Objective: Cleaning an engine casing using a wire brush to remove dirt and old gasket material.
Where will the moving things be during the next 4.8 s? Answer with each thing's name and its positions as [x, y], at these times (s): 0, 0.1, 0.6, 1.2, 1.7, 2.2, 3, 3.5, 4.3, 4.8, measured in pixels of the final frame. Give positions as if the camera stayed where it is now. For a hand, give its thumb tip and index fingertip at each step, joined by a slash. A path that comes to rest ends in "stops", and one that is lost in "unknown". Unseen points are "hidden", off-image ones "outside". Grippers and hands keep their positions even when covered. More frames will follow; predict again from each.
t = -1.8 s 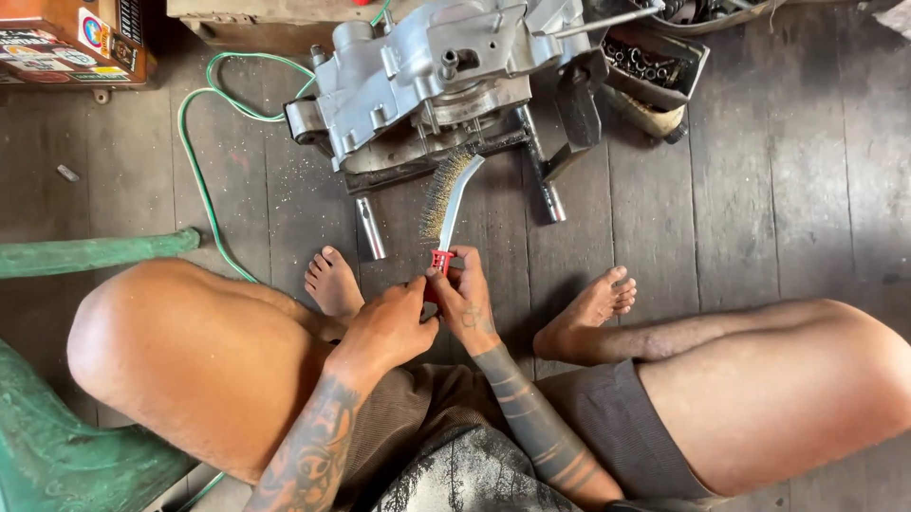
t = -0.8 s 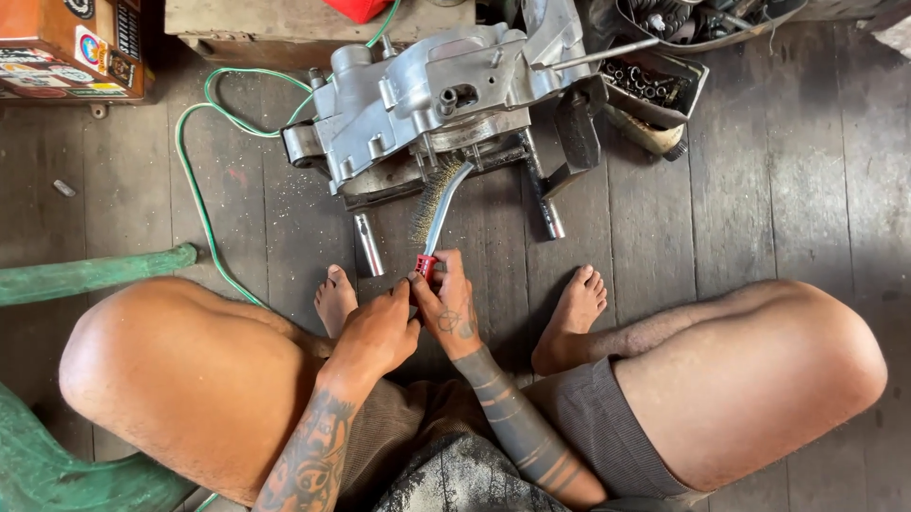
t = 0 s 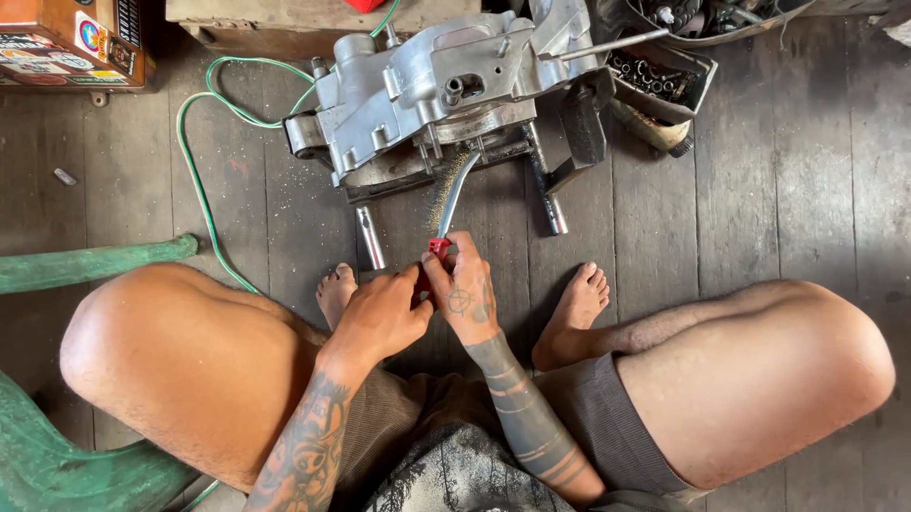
wire brush with red handle: [443, 229] [444, 229] [455, 236] [467, 237] [477, 219] [474, 215] [464, 215] [462, 227] [452, 210] [455, 211]
left hand: [428, 302]/[411, 278] [431, 303]/[409, 285] [459, 318]/[447, 307] [462, 232]/[444, 213] [461, 188]/[439, 161] [454, 182]/[432, 161] [453, 178]/[444, 160] [453, 186]/[445, 164] [447, 176]/[443, 159] [450, 172]/[446, 156]
right hand: [425, 256]/[435, 245] [426, 261]/[436, 248] [450, 274]/[453, 252] [474, 271]/[471, 246] [487, 252]/[481, 231] [472, 241]/[473, 223] [462, 243]/[467, 224] [458, 259]/[463, 231] [441, 249]/[451, 214] [448, 248]/[456, 216]

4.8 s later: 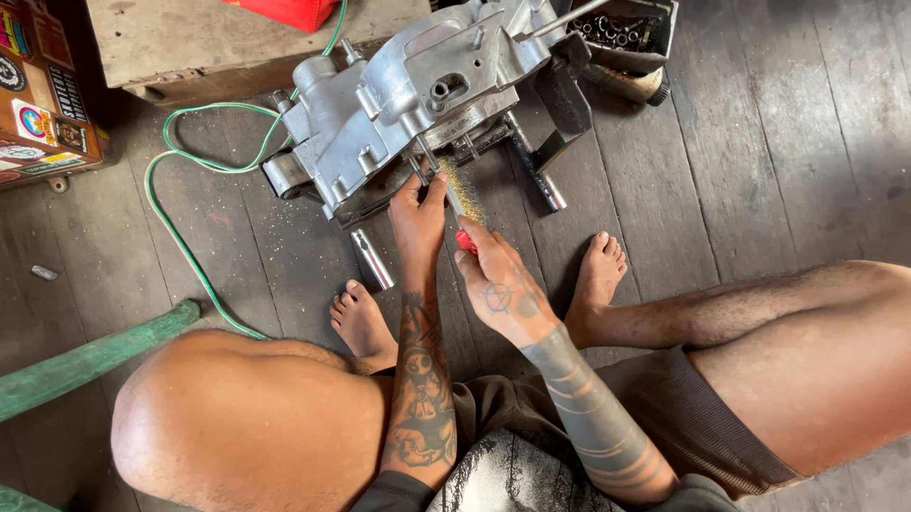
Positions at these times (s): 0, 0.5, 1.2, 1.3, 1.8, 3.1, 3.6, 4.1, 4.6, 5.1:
left hand: [442, 176]/[434, 160] [437, 177]/[432, 165] [437, 174]/[430, 160] [440, 171]/[431, 158] [443, 170]/[425, 162] [435, 177]/[421, 162] [442, 174]/[420, 157] [428, 180]/[411, 165] [442, 174]/[423, 156] [435, 176]/[421, 162]
right hand: [463, 256]/[462, 221] [468, 259]/[463, 222] [463, 255]/[460, 221] [469, 248]/[462, 218] [492, 233]/[475, 215] [482, 251]/[467, 225] [474, 261]/[469, 229] [474, 259]/[461, 232] [479, 261]/[475, 228] [483, 251]/[470, 226]

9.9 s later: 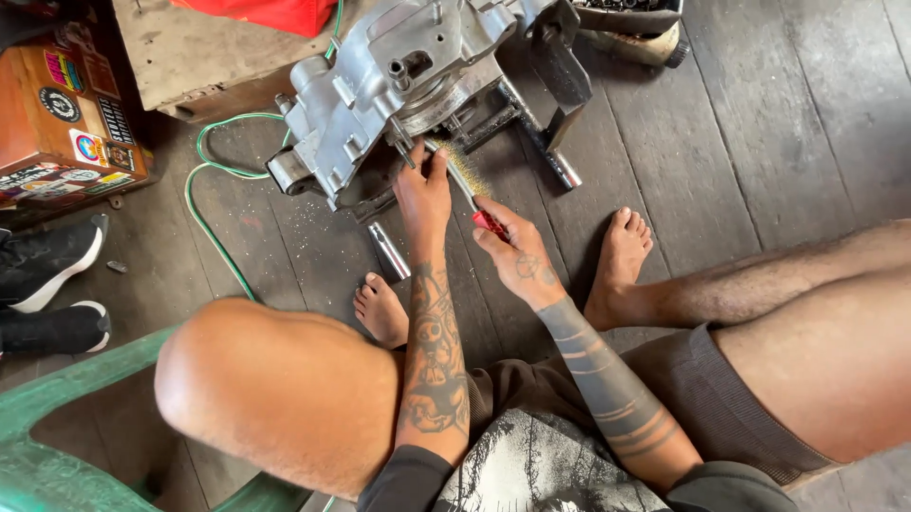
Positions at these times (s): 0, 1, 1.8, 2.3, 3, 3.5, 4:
wire brush with red handle: [471, 201] [467, 203] [402, 231] [427, 206] [418, 214] [409, 203] [422, 204]
left hand: [438, 151]/[422, 140] [436, 158]/[419, 142] [390, 227]/[361, 200] [21, 123]/[48, 85] [292, 109]/[287, 59] [248, 104]/[240, 62] [246, 123]/[241, 72]
right hand: [478, 232]/[475, 201] [476, 241]/[473, 203] [415, 259]/[404, 231] [437, 234]/[431, 192] [425, 236]/[412, 224] [431, 230]/[413, 199] [443, 223]/[421, 194]

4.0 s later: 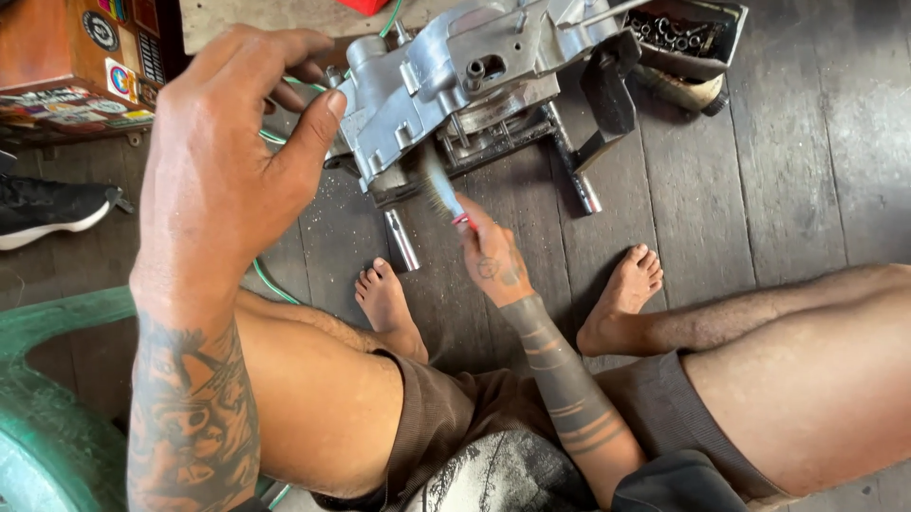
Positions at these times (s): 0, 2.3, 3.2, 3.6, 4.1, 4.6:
wire brush with red handle: [451, 203] [429, 184] [439, 171] [443, 180] [421, 197] [432, 202]
left hand: [327, 101]/[335, 50] [353, 119]/[356, 65] [349, 111]/[342, 97] [346, 118]/[349, 75] [356, 130]/[373, 70] [380, 128]/[391, 66]
right hand: [468, 227]/[451, 194] [433, 222]/[428, 174] [435, 217]/[435, 165] [454, 227]/[444, 170] [451, 239]/[438, 188] [452, 228]/[446, 190]

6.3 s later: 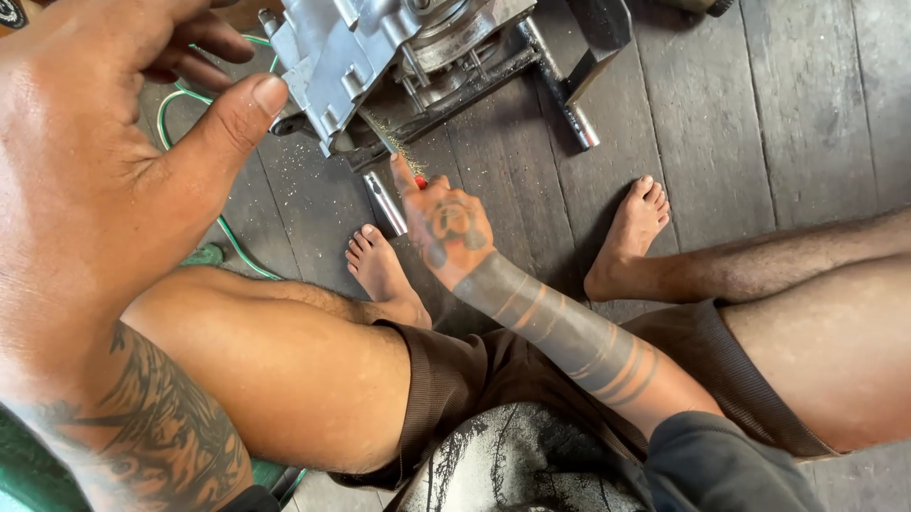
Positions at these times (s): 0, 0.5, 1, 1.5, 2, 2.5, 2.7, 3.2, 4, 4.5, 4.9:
wire brush with red handle: [401, 161] [400, 183] [419, 141] [432, 151] [430, 157] [421, 174] [418, 190] [442, 158] [407, 203] [433, 152] [399, 174]
left hand: [267, 73]/[256, 15] [289, 97]/[261, 67] [295, 104]/[282, 33] [321, 76]/[299, 21] [289, 85]/[284, 5] [289, 91]/[263, 44] [276, 106]/[270, 39] [285, 95]/[272, 21] [288, 98]/outside [293, 104]/[277, 1] [315, 90]/outside
right hand: [440, 202]/[439, 195] [414, 207]/[400, 167] [432, 197]/[412, 141] [442, 193]/[425, 149] [439, 196]/[431, 153] [449, 210]/[435, 166] [442, 225]/[432, 183] [450, 202]/[446, 159] [418, 226]/[414, 183] [436, 188]/[434, 142] [417, 191]/[415, 186]

